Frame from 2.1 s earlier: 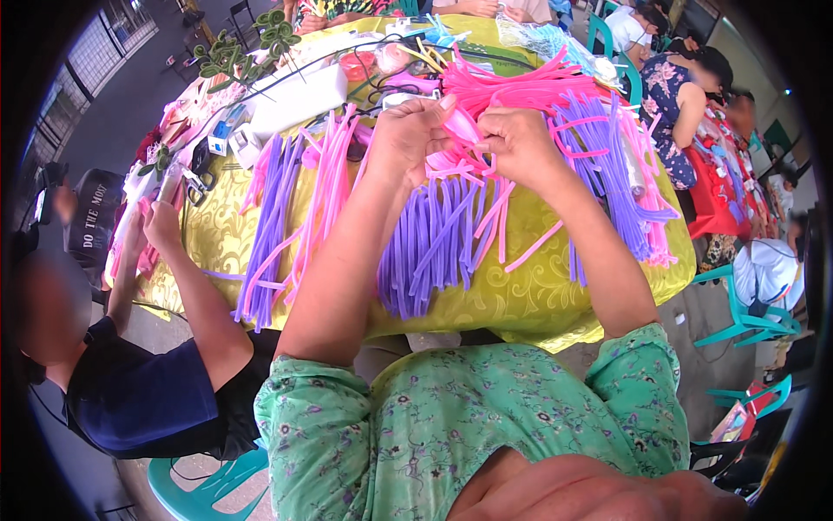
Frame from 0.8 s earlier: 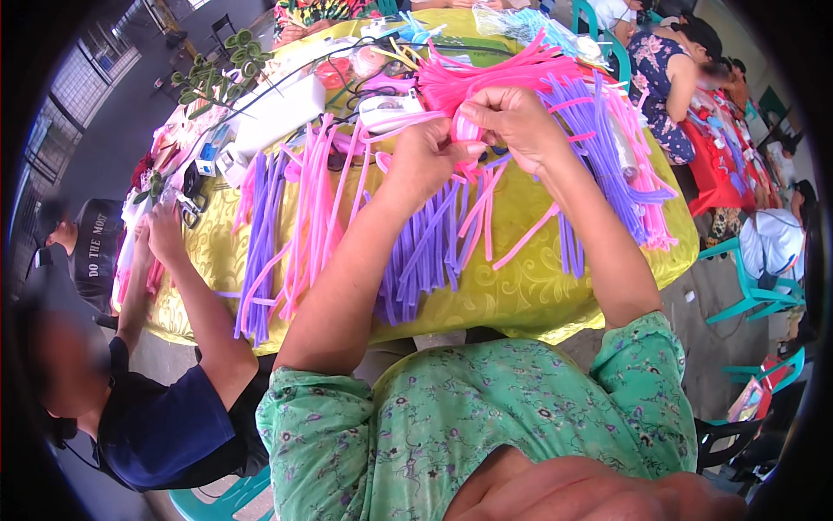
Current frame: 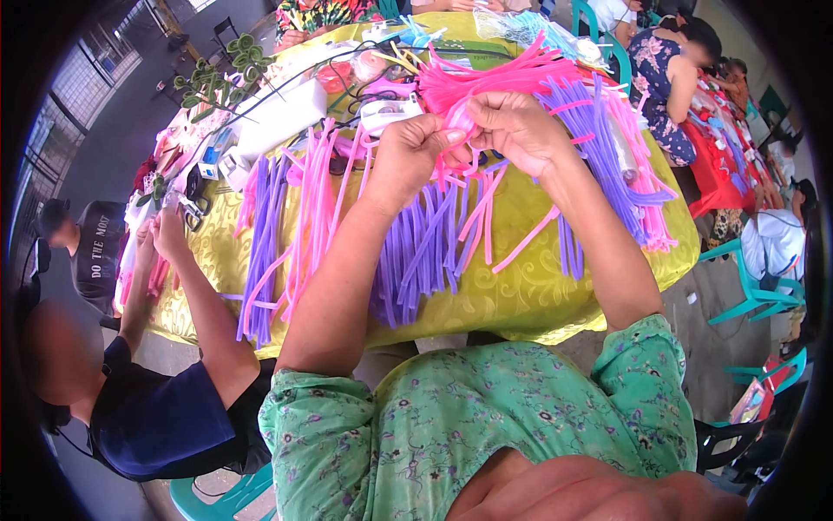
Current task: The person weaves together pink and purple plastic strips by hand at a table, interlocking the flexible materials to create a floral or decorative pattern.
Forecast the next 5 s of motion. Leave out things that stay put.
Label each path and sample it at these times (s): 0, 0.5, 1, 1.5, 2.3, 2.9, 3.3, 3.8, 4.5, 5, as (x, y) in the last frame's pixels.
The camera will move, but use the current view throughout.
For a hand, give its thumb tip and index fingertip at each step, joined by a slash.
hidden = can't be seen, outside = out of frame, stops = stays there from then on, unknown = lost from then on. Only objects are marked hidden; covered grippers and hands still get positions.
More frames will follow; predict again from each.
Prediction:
pink pipe-cleaner petal: (459, 121) (483, 117) (495, 313) (487, 320) (493, 319) (473, 300) (480, 310) (486, 318) (473, 178) (435, 92)
left hand: (461, 134)/(466, 137) (484, 143)/(490, 137) (513, 335)/(516, 334) (497, 329)/(501, 326) (488, 345)/(491, 346) (463, 324)/(469, 328) (467, 326)/(478, 327) (460, 337)/(482, 330) (475, 229)/(478, 219) (434, 106)/(434, 102)
right hand: (475, 97)/(468, 112) (490, 89)/(483, 99) (522, 320)/(505, 287) (508, 334)/(484, 299) (515, 311)/(495, 290) (491, 282)/(472, 295) (494, 278)/(481, 298) (488, 279)/(496, 309) (514, 159)/(475, 178) (457, 110)/(449, 114)

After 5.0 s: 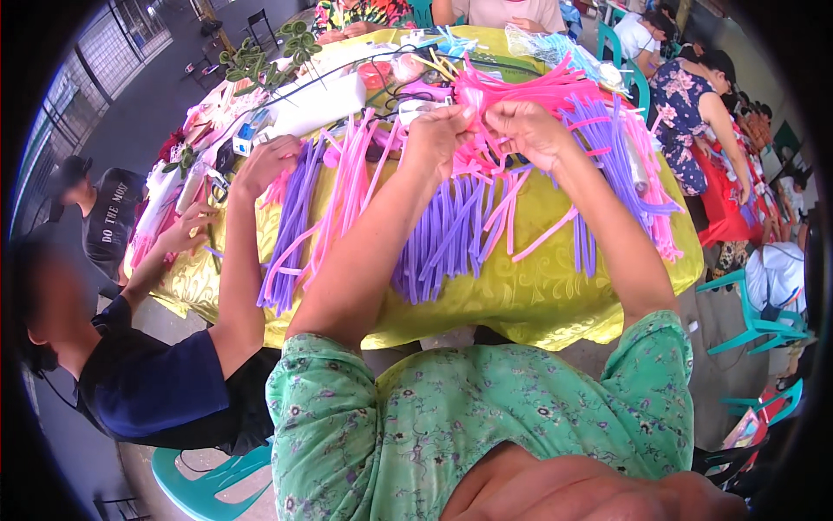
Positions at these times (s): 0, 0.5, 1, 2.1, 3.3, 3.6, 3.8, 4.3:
pink pipe-cleaner petal: (472, 96) (478, 109) (480, 110) (480, 115) (475, 109) (479, 111) (484, 110) (465, 120)
left hand: (471, 108)/(471, 105) (478, 130)/(476, 124) (478, 138)/(479, 135) (474, 136)/(481, 138) (480, 139)/(475, 139) (476, 143)/(466, 139) (485, 137)/(475, 130) (465, 115)/(463, 116)
right hand: (491, 114)/(483, 118) (486, 136)/(488, 138) (489, 135)/(490, 137) (490, 133)/(491, 136) (491, 136)/(493, 140) (483, 140)/(484, 140) (490, 139)/(490, 134) (483, 146)/(490, 143)

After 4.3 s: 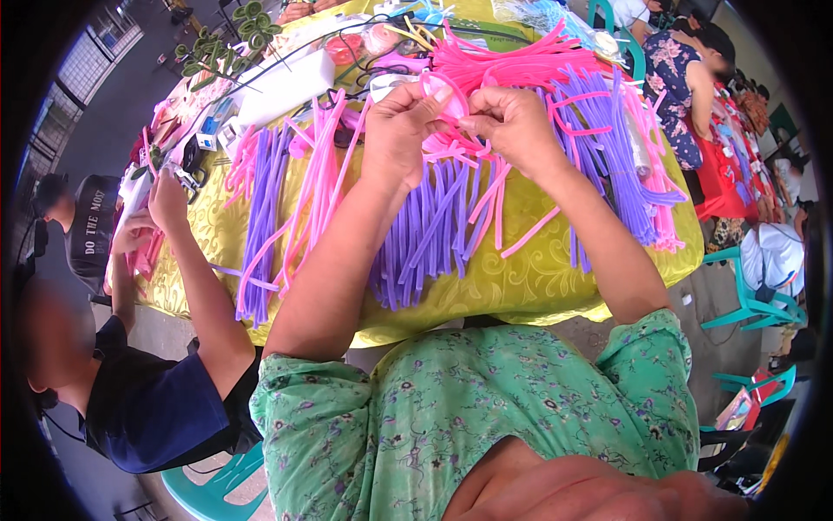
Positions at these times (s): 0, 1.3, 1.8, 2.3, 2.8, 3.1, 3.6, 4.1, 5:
pink pipe-cleaner petal: (444, 98) (447, 120) stops
long hot-pink pipe cleaners: hidden hidden hidden hidden hidden hidden hidden (487, 58) (456, 61)
short light-pink pipe cleaner: (487, 195) (487, 195) (487, 195) (492, 188) (522, 194) (513, 203) stops
light-pink pipe cleaner: (500, 214) (500, 214) (500, 214) (500, 206) (529, 211) stops
left hand: (444, 92)/(442, 93) (440, 149)/(417, 108) (430, 107)/(426, 105) (424, 98)/(411, 101) (394, 112)/(388, 109) (424, 133)/(409, 120) (408, 129)/(404, 108) (417, 111)/(412, 97) (442, 84)/(440, 77)
right hand: (467, 124)/(474, 121) (472, 122)/(468, 116) (532, 105)/(513, 88) (539, 157)/(517, 152) (521, 110)/(515, 104) (443, 133)/(458, 119) (444, 117)/(464, 120) (509, 73)/(497, 54) (483, 78)/(474, 61)

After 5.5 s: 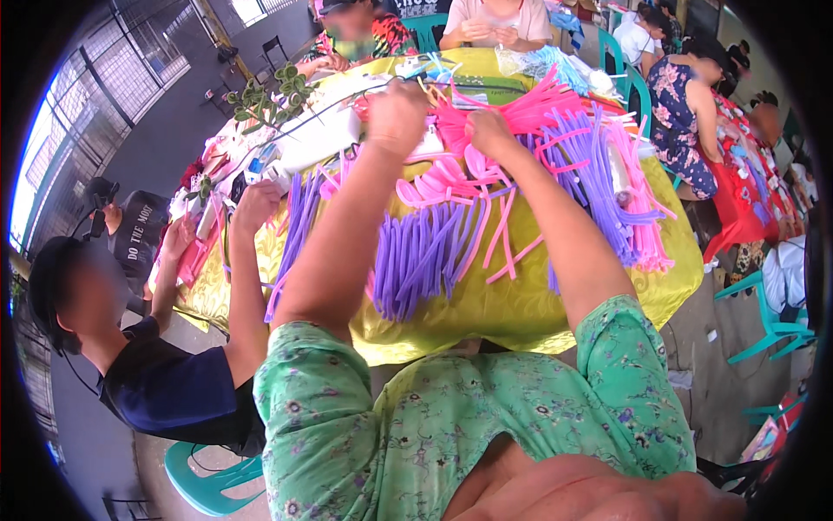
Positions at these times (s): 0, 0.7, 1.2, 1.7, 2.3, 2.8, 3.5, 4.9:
long hot-pink pipe cleaners: (445, 111) (404, 38) (400, 48) (393, 64) (441, 72) (439, 78) (466, 132) (444, 133)
left hand: (411, 109)/(411, 105) (346, 111)/(343, 112) (395, 112)/(397, 114) (408, 114)/(414, 114) (453, 148)/(456, 153) (448, 150)/(449, 151) (426, 151)/(422, 149) (395, 147)/(401, 145)
right hand: (467, 127)/(469, 125) (458, 99)/(457, 98) (435, 84)/(425, 94) (436, 108)/(432, 108) (466, 110)/(467, 116) (460, 119)/(462, 123) (500, 104)/(496, 101) (497, 120)/(490, 116)

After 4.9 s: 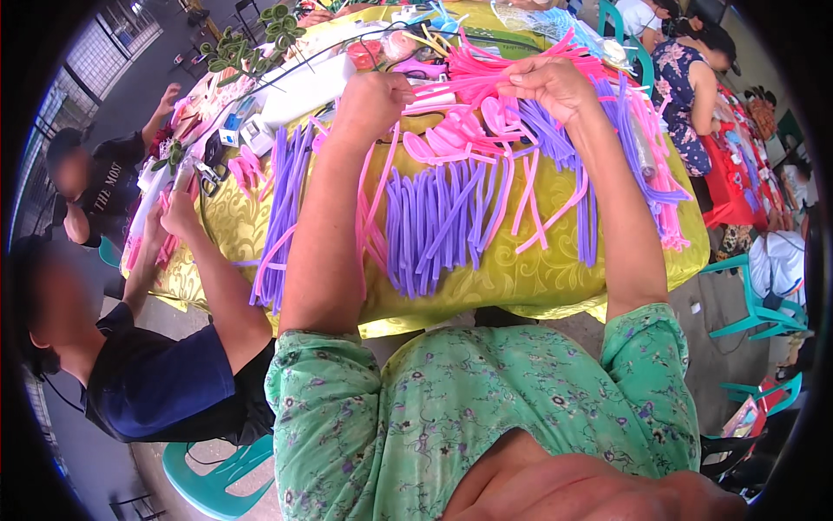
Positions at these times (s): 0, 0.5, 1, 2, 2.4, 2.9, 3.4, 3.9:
long hot-pink pipe cleaners: (458, 85) (447, 73) (434, 73) (454, 71) (460, 72) (461, 68) (456, 63) (454, 73)
left hand: (401, 96)/(407, 95) (386, 83)/(395, 75) (460, 72)/(471, 71) (487, 92)/(489, 98) (493, 102)/(484, 112) (486, 98)/(486, 94) (485, 90)/(484, 94) (481, 99)/(490, 89)
right hand: (517, 76)/(510, 71) (518, 74)/(510, 66) (487, 78)/(475, 75) (569, 137)/(551, 117) (553, 141)/(532, 121) (555, 131)/(534, 113) (570, 133)/(550, 113) (549, 142)/(531, 118)

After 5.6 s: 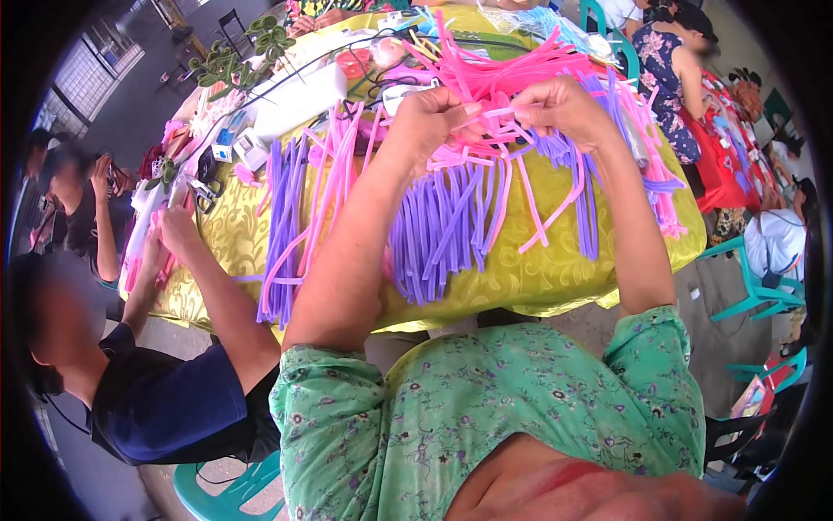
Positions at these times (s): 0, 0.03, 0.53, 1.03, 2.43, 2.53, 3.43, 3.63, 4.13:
long hot-pink pipe cleaners: (458, 81) (458, 81) (462, 83) (463, 80) (448, 74) (453, 70) (516, 101) (518, 93) (521, 72)
left hand: (476, 108)/(477, 111) (476, 107)/(477, 110) (473, 109)/(478, 107) (471, 103)/(472, 102) (470, 100)/(461, 93) (472, 105)/(466, 93) (481, 127)/(484, 118) (482, 118)/(487, 112) (494, 113)/(510, 126)
right hand: (517, 120)/(509, 117) (515, 119)/(507, 117) (510, 120)/(504, 117) (502, 124)/(489, 110) (500, 134)/(469, 123) (498, 128)/(472, 117) (495, 124)/(491, 116) (497, 120)/(492, 116) (504, 93)/(496, 94)

